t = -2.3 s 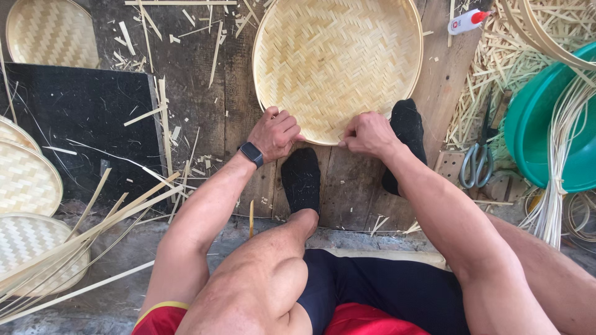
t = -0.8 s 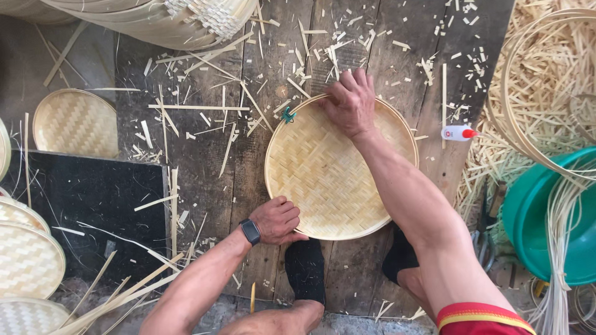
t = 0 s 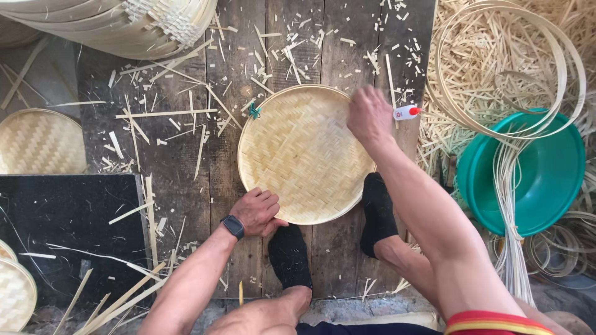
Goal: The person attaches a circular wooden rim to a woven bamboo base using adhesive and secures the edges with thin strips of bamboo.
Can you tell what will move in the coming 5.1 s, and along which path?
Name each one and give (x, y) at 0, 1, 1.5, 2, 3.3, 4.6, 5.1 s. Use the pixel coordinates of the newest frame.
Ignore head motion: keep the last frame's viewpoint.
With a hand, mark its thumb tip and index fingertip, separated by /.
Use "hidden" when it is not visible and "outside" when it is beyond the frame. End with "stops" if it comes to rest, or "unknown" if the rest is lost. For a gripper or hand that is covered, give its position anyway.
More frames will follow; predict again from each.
round woven bamboo tray with rim: (308, 154) (302, 142) (300, 143) (300, 143) (302, 141) (297, 130) (296, 129)
left hand: (288, 221)/(272, 212) (301, 219)/(284, 213) (298, 217)/(285, 218) (297, 215)/(284, 217) (289, 218)/(279, 207) (284, 202)/(281, 201) (286, 200)/(281, 200)
right hand: (355, 104)/(357, 99) (338, 184)/(340, 174) (329, 209)/(327, 208) (326, 210)/(326, 198) (271, 168)/(273, 153) (307, 205)/(304, 203) (309, 204)/(306, 202)

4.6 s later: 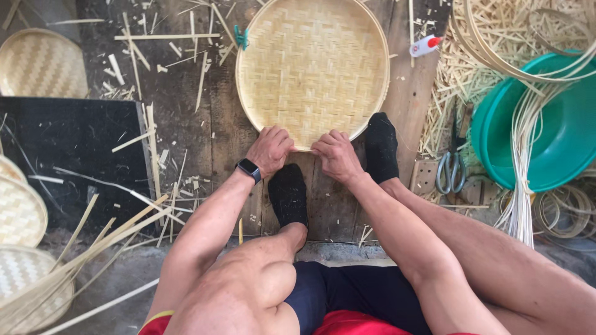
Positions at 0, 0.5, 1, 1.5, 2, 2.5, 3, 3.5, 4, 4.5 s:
left hand: (292, 148)/(290, 147) (294, 148)/(290, 148) (294, 150)/(292, 149) (294, 149)/(292, 150) (296, 148)/(293, 147) (285, 146)/(279, 147) (283, 150)/(279, 147) (252, 125)/(235, 120) (255, 118)/(250, 121) (306, 149)/(316, 144)
right hand: (316, 153)/(313, 151) (318, 154)/(315, 151) (316, 154)/(312, 150) (319, 151)/(313, 148) (314, 152)/(316, 145) (303, 154)/(303, 151) (317, 154)/(325, 143) (299, 159)/(312, 144) (293, 159)/(304, 148) (356, 121)/(366, 110)

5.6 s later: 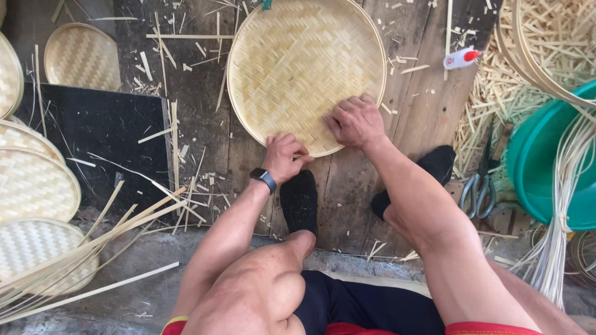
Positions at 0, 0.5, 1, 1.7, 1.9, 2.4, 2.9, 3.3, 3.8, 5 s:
round woven bamboo tray with rim: (306, 76) (308, 70) (291, 104) (296, 98) (295, 98) (266, 79) (274, 85) (285, 92) (287, 92) (290, 92)
green spring clip: (266, 4) (266, 4) (266, 4) (266, 4) (315, 12) (399, 46) stops
left hand: (312, 160)/(304, 155) (283, 137)/(272, 130) (235, 115)/(221, 123) (326, 149)/(314, 125) (315, 174)/(325, 165) (302, 157)/(295, 155) (292, 164)/(287, 161) (312, 169)/(303, 171) (317, 164)/(310, 164) (221, 91)/(217, 84)
right hand: (328, 118)/(340, 119) (368, 81)/(374, 75) (354, 79)/(369, 92) (324, 42)/outside (337, 20)/(341, 13) (303, 117)/(313, 111) (309, 122)/(320, 121) (309, 127)/(321, 127) (306, 144)/(313, 142) (357, 75)/(370, 54)

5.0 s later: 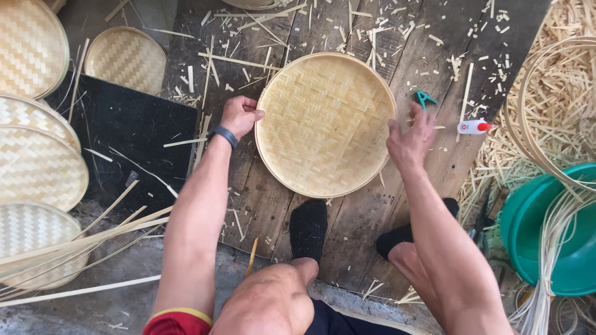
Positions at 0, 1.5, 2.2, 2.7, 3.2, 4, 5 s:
round woven bamboo tray with rim: (327, 125) (334, 127) (358, 157) (354, 239) (335, 227) (314, 197) (304, 191)
white glue bottle with red cap: (473, 128) (473, 128) (473, 128) (473, 128) (478, 136) (437, 201) (441, 180)
left hand: (261, 111)/(257, 104) (313, 178)/(308, 164) (342, 197)/(326, 169) (403, 253)/(407, 226) (408, 207)/(399, 193) (384, 179)/(377, 177) (384, 187)/(376, 188)
right hand: (392, 122)/(407, 106) (355, 177)/(372, 165) (479, 206)/(495, 182) (462, 170)/(516, 148) (465, 138)/(481, 126) (431, 207)/(448, 185) (429, 187)/(432, 168)

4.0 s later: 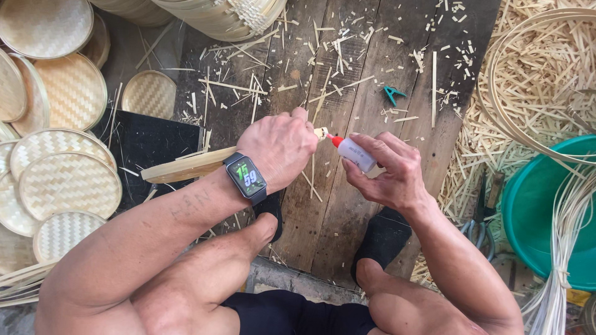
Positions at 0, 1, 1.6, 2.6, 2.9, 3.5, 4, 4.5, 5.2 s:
round woven bamboo tray with rim: (235, 156) (232, 155) (234, 154) (272, 108) (283, 101) (317, 148) (321, 148) (328, 148) hidden
white glue bottle with red cap: (354, 153) (352, 130) (356, 132) (435, 116) (439, 114) (435, 106) stops
left hand: (300, 138)/(295, 138) (305, 146)/(300, 149) (305, 144)/(300, 146) (307, 148)/(298, 131) (296, 148)/(295, 139) (284, 207)/(285, 198) (266, 159)/(264, 157) (271, 159)/(272, 157) (148, 35)/(151, 37)
right hand: (348, 159)/(352, 133) (337, 138)/(337, 120) (343, 137)/(343, 121) (424, 121)/(440, 108) (432, 114)/(446, 107) (378, 156)/(378, 156) (379, 164)/(384, 169) (395, 158)/(403, 156) outside

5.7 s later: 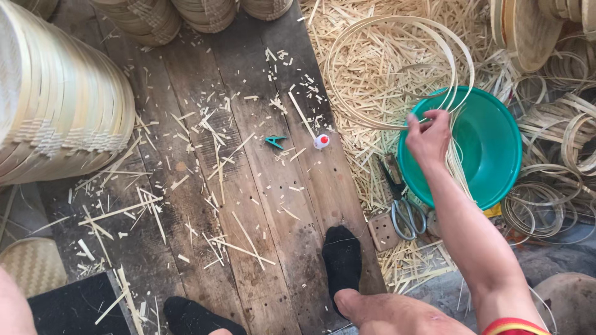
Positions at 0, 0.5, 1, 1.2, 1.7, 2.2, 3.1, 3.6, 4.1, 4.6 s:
round woven bamboo base: (6, 74) (18, 90) (254, 210) (257, 219) (246, 228) (254, 223) (252, 221) (246, 212) (248, 212) (249, 201)
thin bamboo rim hoop: (405, 73) (410, 68) (296, 199) (267, 231) (247, 234) (252, 227) (250, 225) (236, 218) (244, 216) (244, 205)
right hand: (411, 120)/(428, 118) (444, 115)/(444, 119) (349, 155)/(351, 153) (308, 177)/(309, 175) (277, 178)/(279, 178) (271, 171)/(273, 162) (232, 170)/(233, 167) (283, 265)/(273, 248) (297, 263)/(296, 256) (297, 253)/(297, 245)

